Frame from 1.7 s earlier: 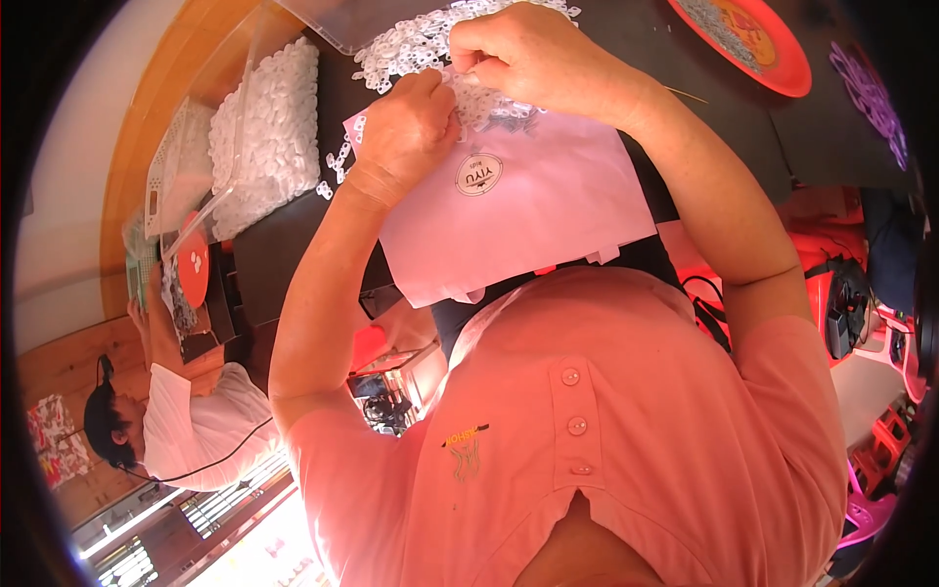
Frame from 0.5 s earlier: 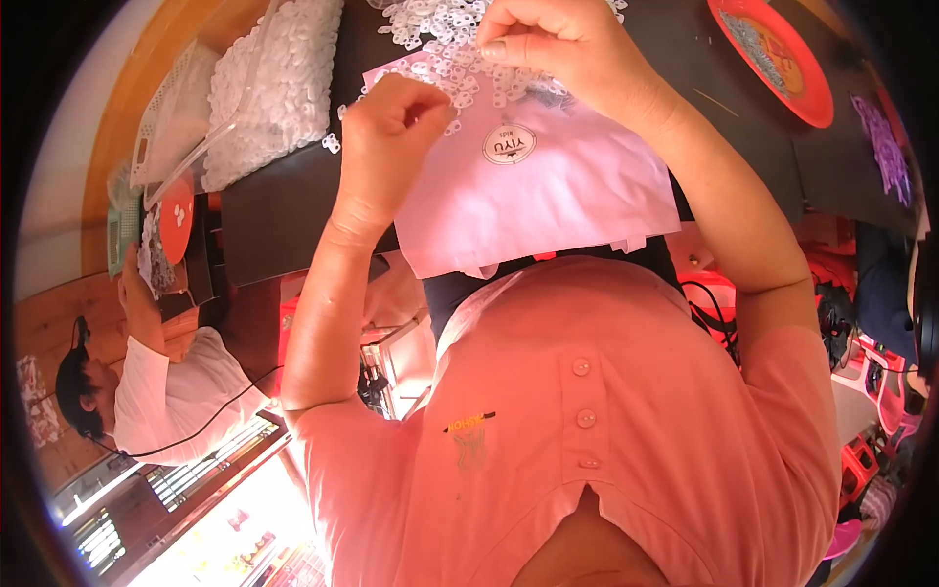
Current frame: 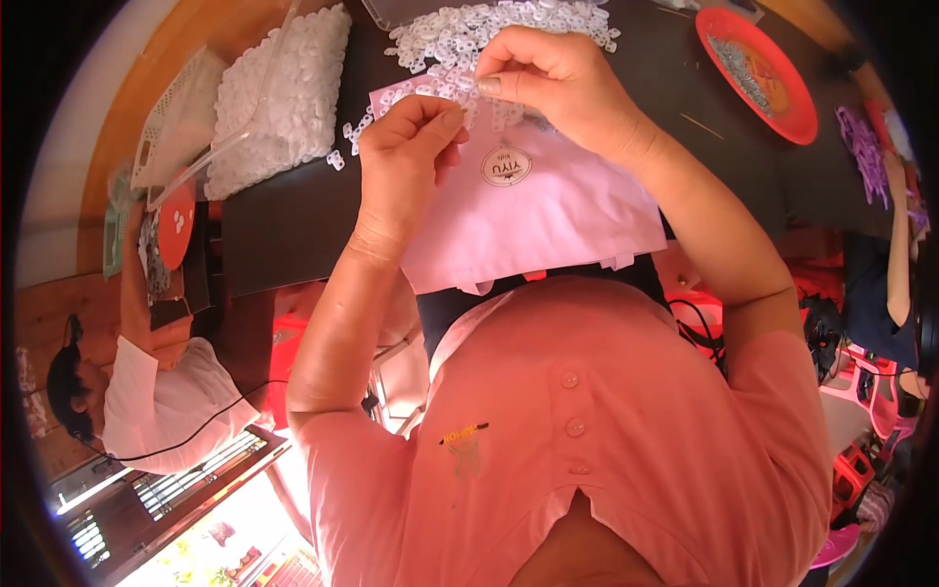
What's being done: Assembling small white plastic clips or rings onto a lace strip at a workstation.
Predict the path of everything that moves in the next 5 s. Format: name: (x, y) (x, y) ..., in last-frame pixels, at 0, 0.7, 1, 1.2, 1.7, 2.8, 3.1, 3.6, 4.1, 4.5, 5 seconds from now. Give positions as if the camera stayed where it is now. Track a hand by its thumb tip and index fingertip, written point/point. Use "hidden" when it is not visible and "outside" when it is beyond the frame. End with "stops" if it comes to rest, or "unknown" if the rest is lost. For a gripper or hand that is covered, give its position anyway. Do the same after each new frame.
white plastic clip base: hidden hidden (489, 79) (478, 75) (476, 77) (472, 79) (471, 86) (469, 66) (470, 73) (383, 62) (403, 68)
left hand: (455, 115)/(458, 119) (485, 73)/(484, 71) (477, 74)/(482, 73) (463, 77)/(471, 77) (460, 82)/(463, 75) (464, 86)/(463, 78) (469, 90)/(464, 84) (460, 72)/(460, 67) (467, 77)/(471, 81) (376, 67)/(384, 71) (396, 71)/(404, 76)
right hand: (489, 85)/(489, 82) (493, 66)/(493, 63) (496, 67)/(497, 67) (499, 68)/(498, 62) (506, 72)/(497, 67) (505, 78)/(495, 69) (499, 83)/(489, 79) (488, 71)/(485, 69) (486, 79)/(482, 76) (540, 11)/(541, 8) (582, 55)/(572, 47)

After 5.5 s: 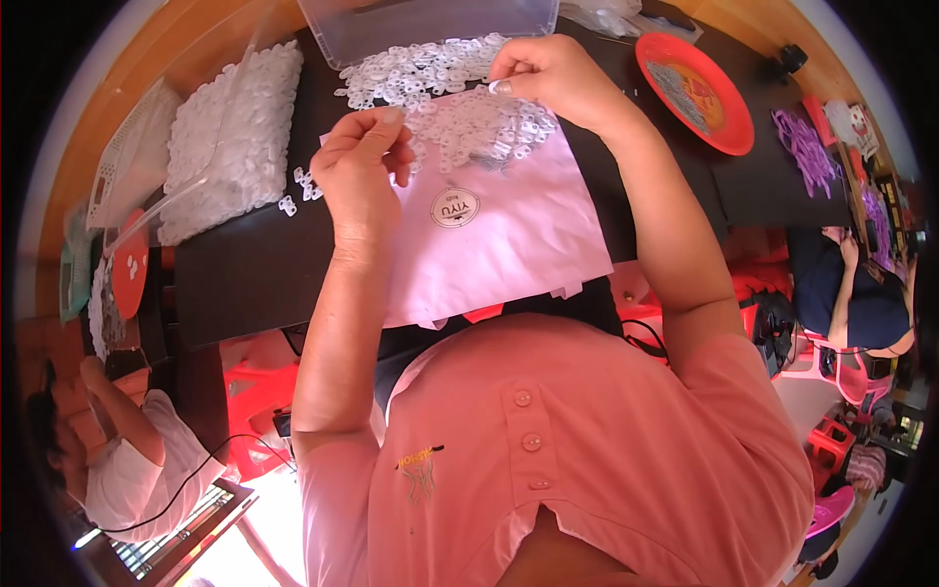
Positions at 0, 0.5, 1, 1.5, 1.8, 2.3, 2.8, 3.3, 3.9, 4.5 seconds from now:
white plastic clip base: (399, 112) (394, 99) (419, 110) (435, 113) (437, 116) (444, 123) (439, 127) (448, 133) (448, 129) (579, 142)
white plastic clip cover: (494, 88) (406, 162) (451, 101) (456, 104) (450, 113) (446, 117) (439, 124) (449, 130) (449, 126) (579, 141)
left hand: (391, 111)/(398, 118) (375, 102)/(391, 99) (393, 110)/(405, 112) (420, 119)/(428, 120) (427, 119)/(431, 123) (447, 135)/(435, 106) (451, 137)/(435, 107) (465, 149)/(442, 119) (464, 145)/(439, 112) (424, 112)/(419, 105)
right hand: (505, 89)/(500, 82) (425, 158)/(416, 152) (460, 102)/(440, 91) (470, 97)/(446, 94) (461, 105)/(438, 104) (462, 108)/(437, 83) (450, 108)/(453, 118) (452, 120)/(459, 137) (453, 116)/(462, 132) (589, 142)/(597, 136)

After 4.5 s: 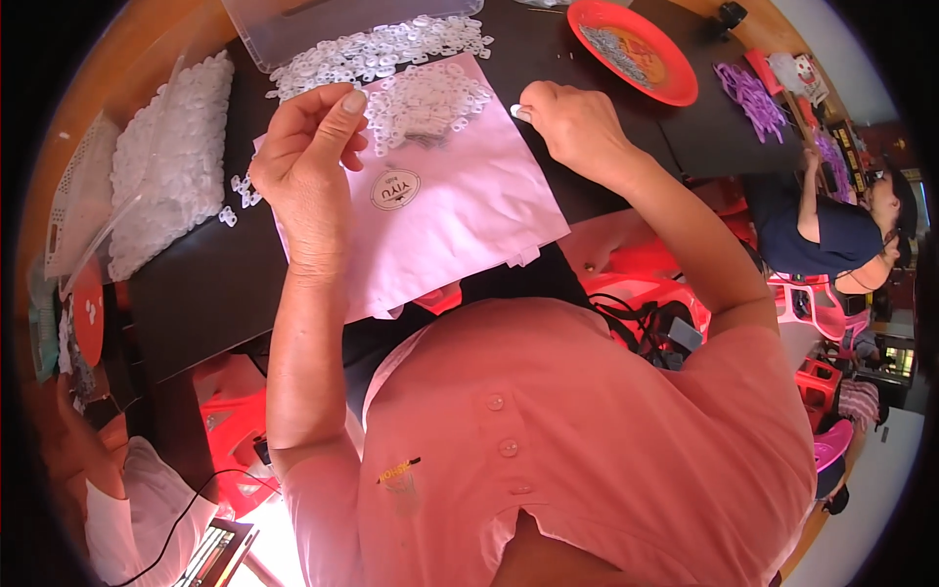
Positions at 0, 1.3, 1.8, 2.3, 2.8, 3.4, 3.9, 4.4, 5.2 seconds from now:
white plastic clip base: (516, 112) (521, 114) (458, 135) (423, 130) hidden hidden hidden hidden hidden
white plastic clip cover: (516, 110) (521, 112) (458, 135) (423, 130) hidden hidden hidden hidden hidden
left hand: (352, 96)/(347, 91) (380, 110)/(376, 101) (452, 156)/(450, 119) (437, 146)/(421, 124) (93, 139)/(85, 130) (377, 167)/(378, 159) (413, 167)/(419, 156) (423, 138)/(423, 138) (416, 66)/(426, 80)
right hand: (527, 110)/(535, 103) (529, 113)/(540, 109) (465, 137)/(484, 148) (433, 126)/(448, 145) (450, 1)/(454, 23) (467, 19)/(473, 40) (451, 45)/(453, 60) (472, 44)/(468, 49) (450, 50)/(454, 46)

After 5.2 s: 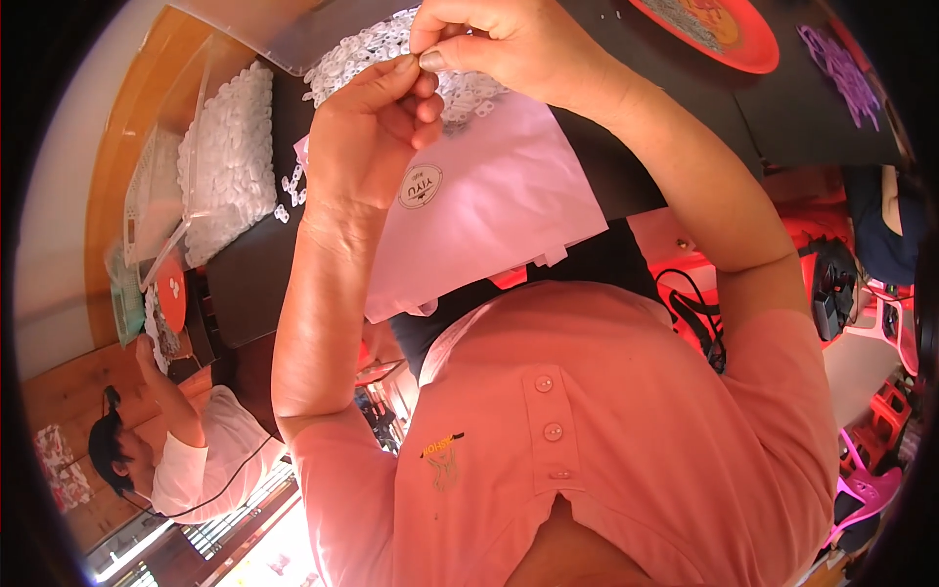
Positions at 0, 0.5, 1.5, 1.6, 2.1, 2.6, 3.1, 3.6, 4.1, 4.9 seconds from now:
white plastic clip base: hidden hidden (388, 80) (374, 81) (362, 91) (364, 99) (365, 108) (365, 103) (365, 111) (380, 102)
left hand: (409, 63)/(426, 74) (478, 116)/(473, 113) (378, 83)/(379, 82) (362, 87)/(368, 83) (358, 97)/(362, 88) (361, 106)/(361, 96) (363, 113)/(359, 106) (362, 111)/(360, 100) (365, 114)/(363, 108) (372, 110)/(378, 108)
right hand: (434, 42)/(436, 37) (447, 11)/(448, 9) (411, 57)/(418, 58) (383, 77)/(389, 78) (379, 84)/(381, 85) (393, 87)/(385, 81) (388, 93)/(374, 93) (391, 91)/(379, 90) (384, 101)/(379, 99) (397, 88)/(390, 86)

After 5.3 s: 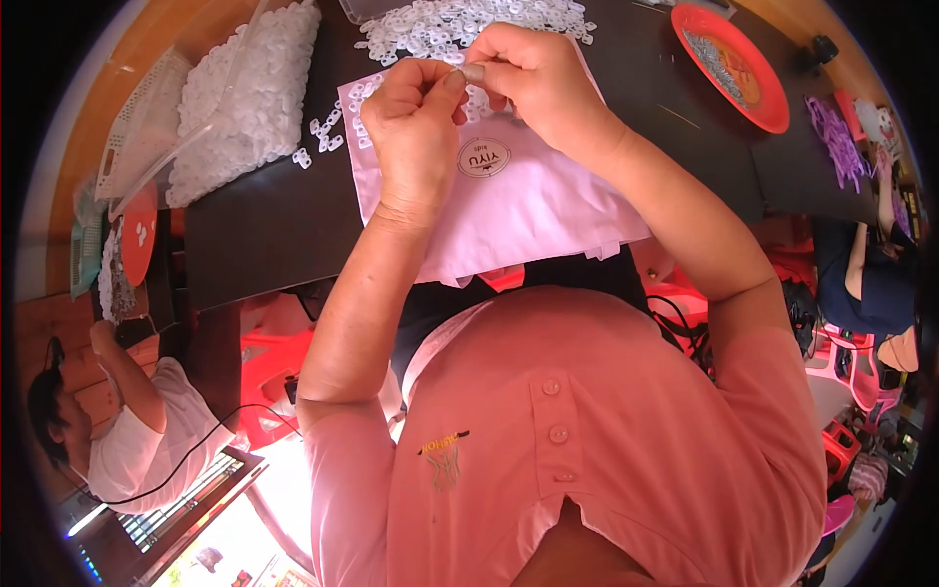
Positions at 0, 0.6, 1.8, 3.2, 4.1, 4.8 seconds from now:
white plastic clip cover: hidden hidden hidden (577, 60) (468, 43) (458, 53)
left hand: (457, 73)/(460, 81) (456, 68)/(461, 81) (450, 70)/(459, 75) (447, 73)/(455, 79) (438, 62)/(446, 68) (445, 63)/(451, 69)
right hand: (472, 71)/(472, 72) (491, 55)/(477, 43) (568, 43)/(548, 35) (595, 64)/(582, 53) (475, 42)/(480, 60) (472, 51)/(474, 65)

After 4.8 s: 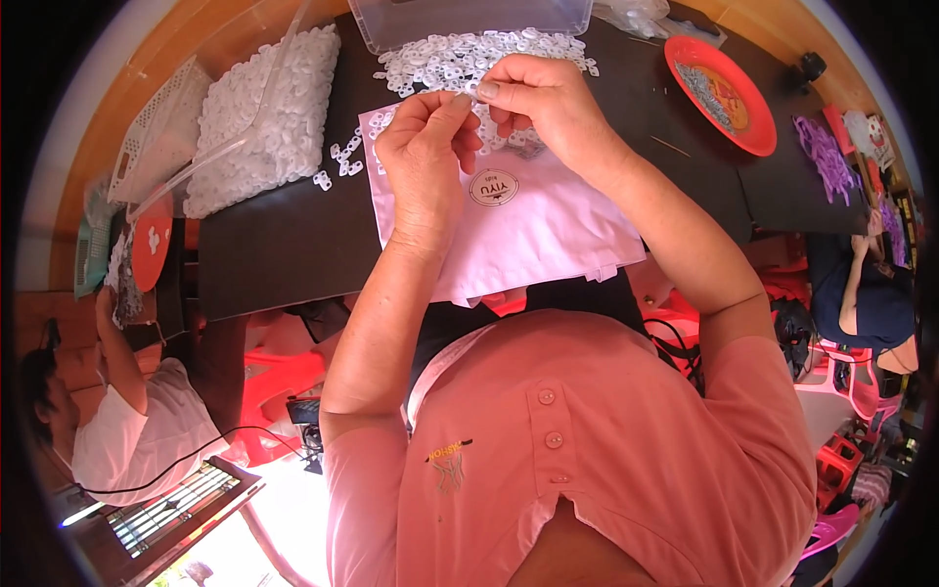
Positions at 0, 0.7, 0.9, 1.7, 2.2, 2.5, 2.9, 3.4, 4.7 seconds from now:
white plastic clip base: (464, 95) (492, 112) (494, 113) (494, 129) (362, 86) hidden hidden hidden hidden
white plastic clip cover: (471, 88) (493, 108) (494, 108) (494, 127) (362, 86) hidden hidden hidden hidden
left hand: (459, 97)/(464, 103) (509, 125)/(494, 93) (509, 126)/(490, 94) (518, 139)/(490, 114) (373, 83)/(345, 68) (299, 73)/(290, 56) (456, 170)/(461, 160) (482, 158)/(480, 154) (459, 132)/(464, 125)
right hand: (484, 87)/(485, 100) (506, 95)/(510, 117) (504, 97)/(508, 119) (502, 118)/(511, 144) (542, 47)/(536, 71) (559, 27)/(568, 64) (527, 44)/(533, 74) (524, 55)/(529, 85) (496, 98)/(495, 99)

